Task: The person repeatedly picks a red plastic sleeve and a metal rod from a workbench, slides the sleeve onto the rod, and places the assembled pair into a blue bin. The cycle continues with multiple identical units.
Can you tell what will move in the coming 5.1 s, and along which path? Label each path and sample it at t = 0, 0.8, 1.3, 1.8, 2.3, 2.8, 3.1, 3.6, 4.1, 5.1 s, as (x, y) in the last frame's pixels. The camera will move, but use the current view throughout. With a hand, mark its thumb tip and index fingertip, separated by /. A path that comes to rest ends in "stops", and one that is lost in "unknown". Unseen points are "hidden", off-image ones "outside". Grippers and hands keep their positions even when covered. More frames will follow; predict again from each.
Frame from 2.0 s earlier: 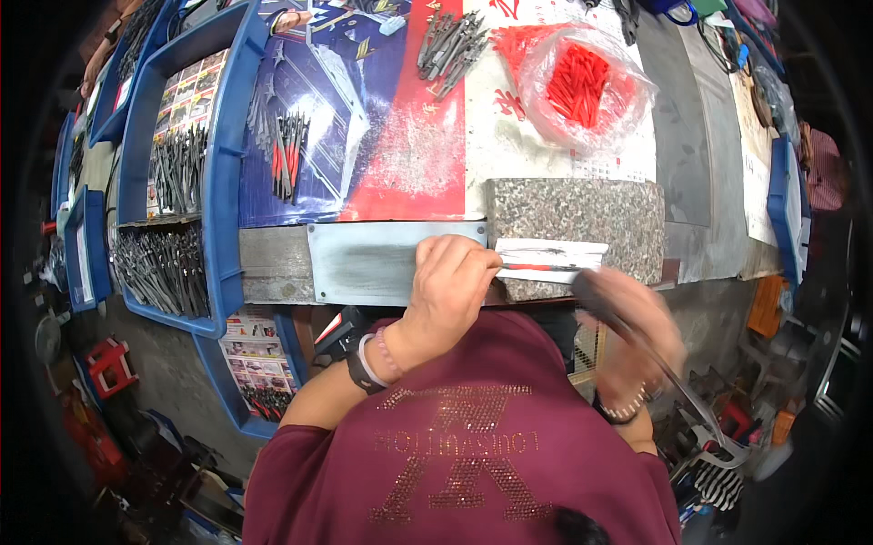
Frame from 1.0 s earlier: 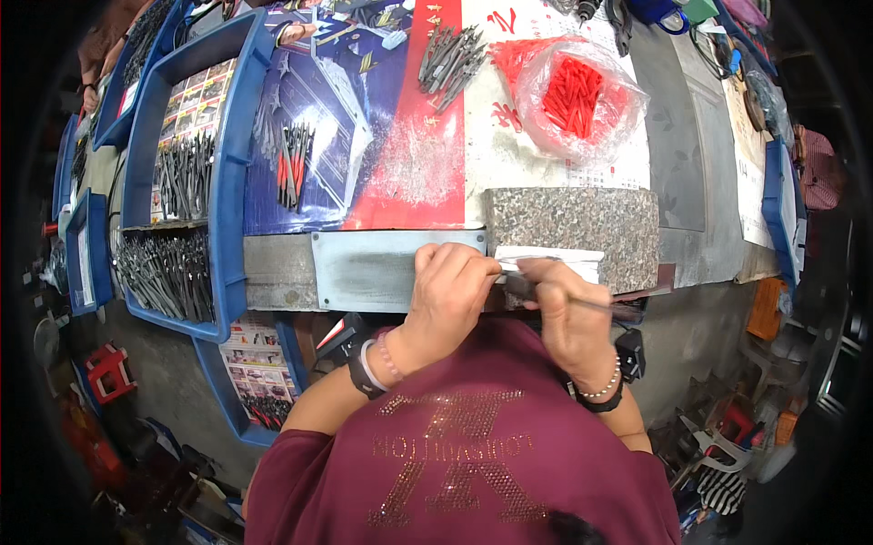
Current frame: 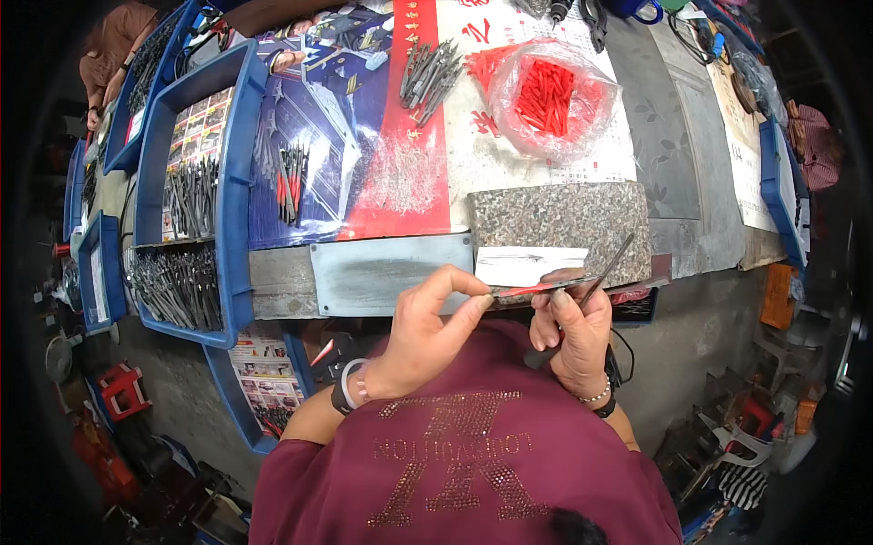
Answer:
screwdriver with black and red handle: (581, 302) (571, 279) (541, 303) (530, 309) (528, 300) (558, 267) (531, 272) (512, 258) (503, 261) (525, 285)
dark metal rod with red sleeve: (537, 287) (518, 270) (504, 275) (510, 274) (511, 272) (512, 294) (493, 289) (403, 230) (288, 164) hidden
left hand: (482, 303)/(477, 294) (493, 322)/(503, 260) (491, 311)/(497, 256) (496, 307)/(495, 257) (495, 313)/(500, 273) (493, 315)/(496, 262) (484, 309)/(490, 257) (407, 246)/(413, 199) (295, 170)/(280, 153) (398, 79)/(394, 67)
right hand: (556, 293)/(548, 277) (535, 267)/(533, 263) (496, 288)/(503, 278) (495, 282)/(509, 273) (504, 277)/(507, 278) (546, 248)/(521, 271) (509, 261)/(494, 282) (489, 246)/(475, 242) (473, 273)/(477, 268) (502, 293)/(503, 281)

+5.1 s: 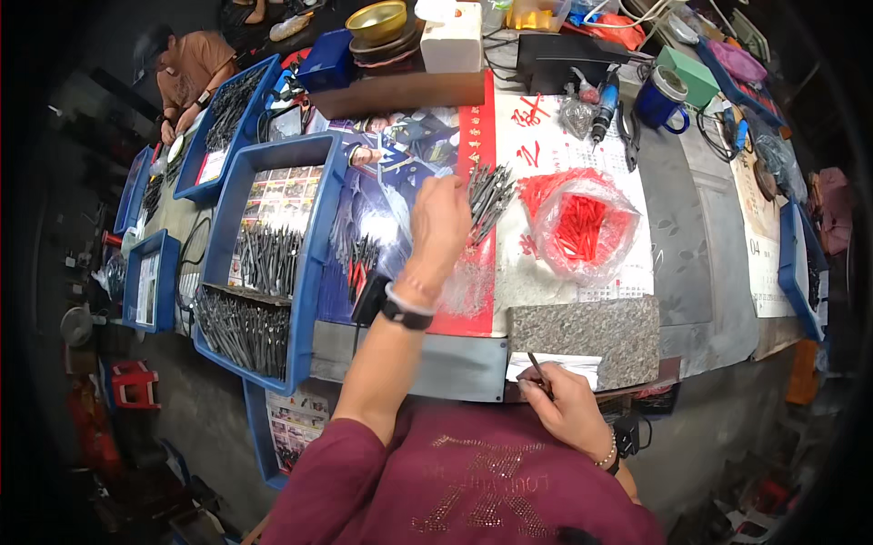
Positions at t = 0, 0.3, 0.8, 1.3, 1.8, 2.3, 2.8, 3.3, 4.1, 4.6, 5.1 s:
screwdriver with black and red handle: (546, 383) (558, 384) (533, 388) (531, 400) (585, 364) (575, 351) (578, 221) (588, 219) (545, 373) (540, 414) (527, 425)
dark metal rod: hidden hidden hidden (474, 184) (510, 314) (503, 350) (460, 354) (464, 366) (487, 380) (485, 395) (489, 391)
red plastic sleeve: hidden hidden hidden hidden hidden hidden hidden hidden (491, 366) (487, 385) (489, 386)
left hand: (460, 195)/(458, 182) (467, 186)/(460, 187) (461, 197)/(449, 191) (469, 192)/(459, 194) (501, 322)/(504, 312) (489, 356)/(496, 338) (434, 356)/(441, 344) (435, 361)/(445, 348) (471, 362)/(484, 351) (464, 368)/(487, 362) (475, 372)/(494, 369)
right hand: (525, 388)/(528, 378) (540, 389)/(542, 379) (519, 399)/(521, 388) (514, 409)/(519, 398) (550, 362)/(547, 342) (542, 348)/(539, 339) (581, 242)/(581, 239) (580, 239)/(588, 235) (502, 375)/(503, 369) (508, 407)/(499, 390) (506, 414)/(500, 395)

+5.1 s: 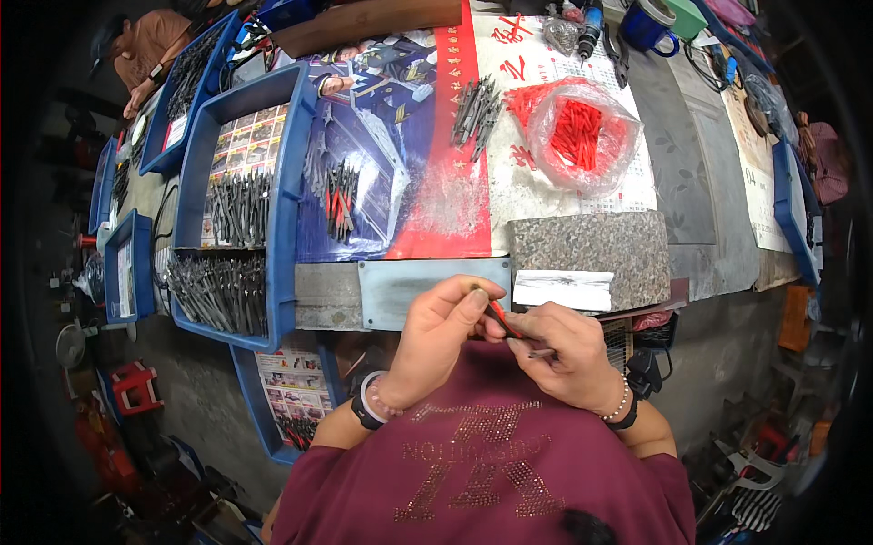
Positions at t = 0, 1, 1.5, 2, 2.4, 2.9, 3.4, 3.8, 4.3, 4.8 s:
screwdriver with black and red handle: (546, 353) (661, 359) (634, 353) (558, 314) (624, 305) (620, 307) (648, 318) (553, 296) (532, 290) (495, 300)
dark metal rod: (498, 316) (552, 290) (542, 290) (521, 292) (542, 291) (544, 292) (554, 295) (503, 290) (507, 286) (496, 278)
red plastic sleeve: (498, 311) (549, 291) (542, 291) (544, 292) (545, 292) (547, 293) (551, 295) (501, 291) hidden hidden
left hand: (480, 294)/(501, 291) (528, 294)/(533, 286) (511, 296)/(516, 286) (515, 292)/(517, 285) (513, 295)/(516, 287) (513, 295)/(515, 289) (512, 297)/(512, 290) (465, 294)/(465, 287) (490, 305)/(486, 262) (483, 305)/(479, 268)
right hand: (520, 343)/(512, 319) (618, 304)/(605, 284) (582, 299)/(579, 292) (530, 306)/(533, 292) (624, 285)/(587, 274) (613, 289)/(587, 277) (650, 300)/(620, 304) (551, 305)/(542, 284) (514, 307)/(510, 300) (494, 300)/(512, 292)

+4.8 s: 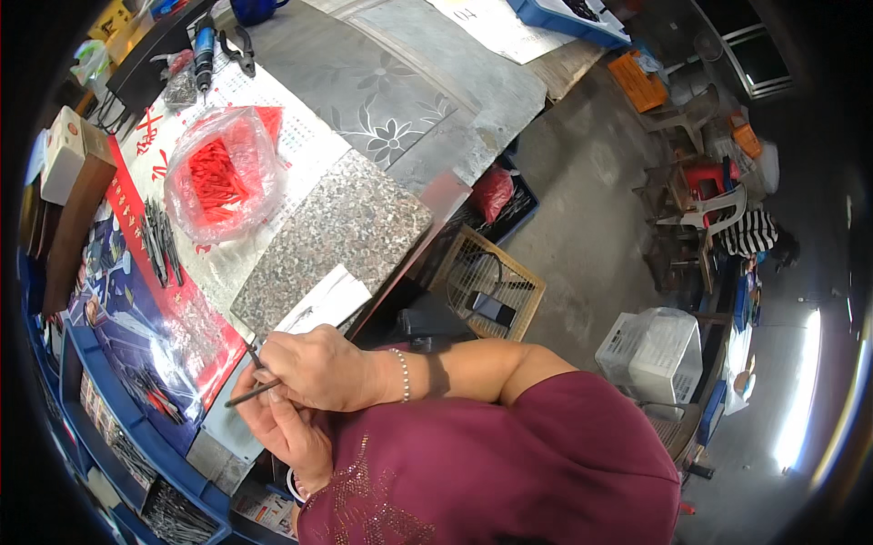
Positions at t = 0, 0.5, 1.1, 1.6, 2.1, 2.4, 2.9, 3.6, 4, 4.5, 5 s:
screwdriver with black and red handle: (270, 386) (325, 365) (317, 357) (340, 343) (327, 334) (338, 317) (334, 332) (312, 331) (325, 335) (332, 337) (326, 341)
dark metal rod: (259, 365) (289, 347) (288, 349) (307, 355) (312, 365) (317, 369) (317, 374) (286, 365) (143, 385) (158, 387) hidden
left hand: (273, 392)/(248, 366) (299, 378)/(276, 346) (298, 377)/(281, 346) (315, 383)/(290, 339) (329, 382)/(294, 346) (329, 391)/(281, 356) (316, 401)/(283, 363) (282, 392)/(259, 351) (153, 392)/(141, 381) (157, 387)/(150, 388) (159, 392)/(144, 394)
right hand: (270, 387)/(277, 365) (285, 357)/(289, 352) (287, 351)/(293, 347) (303, 359)/(323, 356) (305, 346)/(309, 354) (313, 311)/(320, 332) (309, 327)/(314, 345) (291, 334)/(288, 344) (301, 349)/(303, 355) (313, 361)/(317, 361) (312, 369)/(314, 363)

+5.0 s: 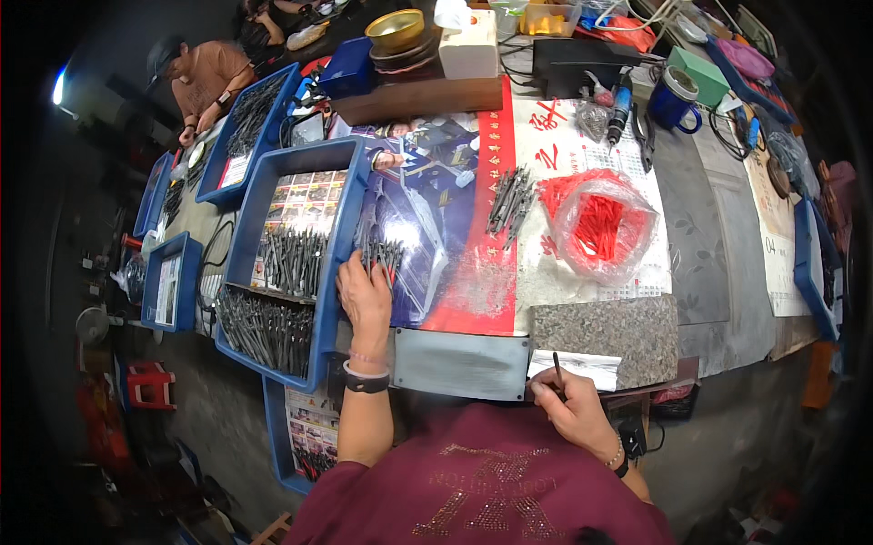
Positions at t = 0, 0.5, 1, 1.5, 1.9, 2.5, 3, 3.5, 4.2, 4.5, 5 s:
screwdriver with black and red handle: (561, 384) (537, 380) (529, 368) (522, 378) (542, 365) (579, 367) (689, 336) (577, 232) (623, 261) (592, 363) (592, 377)
dark metal rod: hidden hidden hidden hidden (458, 296) (518, 353) (518, 382) (497, 387) (508, 390) (528, 390) (523, 396)
left hand: (376, 265)/(359, 250) (477, 200)/(476, 191) (463, 174)/(451, 179) (440, 178)/(433, 167) (448, 295)/(455, 282) (492, 352)/(496, 328) (492, 375)/(501, 365) (470, 373)/(479, 364) (492, 368)/(504, 361) (522, 367)/(534, 356) (519, 370)/(528, 369)
right hand: (535, 390)/(533, 387) (527, 393)/(526, 383) (526, 386)/(524, 382) (518, 393)/(522, 386) (519, 387)/(520, 370) (548, 369)/(547, 356) (668, 321)/(665, 321) (582, 252)/(591, 249) (601, 278)/(605, 275) (555, 377)/(545, 373) (557, 380)/(545, 376)

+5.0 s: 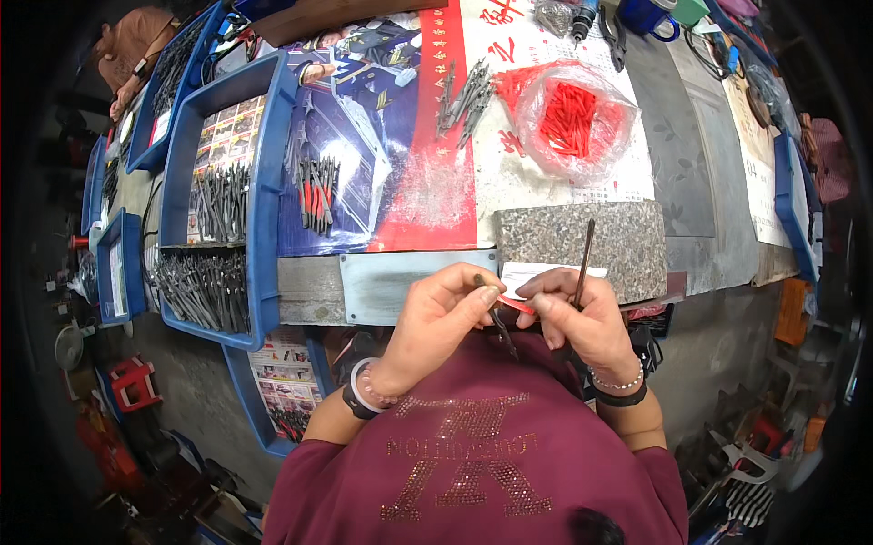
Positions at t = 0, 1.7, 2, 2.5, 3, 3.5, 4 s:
screwdriver with black and red handle: (578, 294) (651, 344) (586, 306) (590, 314) (617, 306) (597, 304) (658, 335)
dark metal rod: (498, 322) (545, 290) (528, 285) (528, 287) (533, 290) (524, 287) (540, 287)
red plastic sleeve: (517, 305) (538, 288) stops
left hand: (490, 291)/(500, 288) (515, 289)/(518, 281) (502, 289)/(504, 279) (498, 290)/(502, 282) (501, 290)/(503, 283) (498, 291)/(499, 284) (490, 290)/(490, 283)
right hand: (538, 300)/(522, 295) (635, 328)/(619, 297) (561, 289)/(551, 278) (555, 301)/(553, 290) (608, 286)/(580, 277) (567, 281)/(554, 271) (667, 319)/(631, 311)

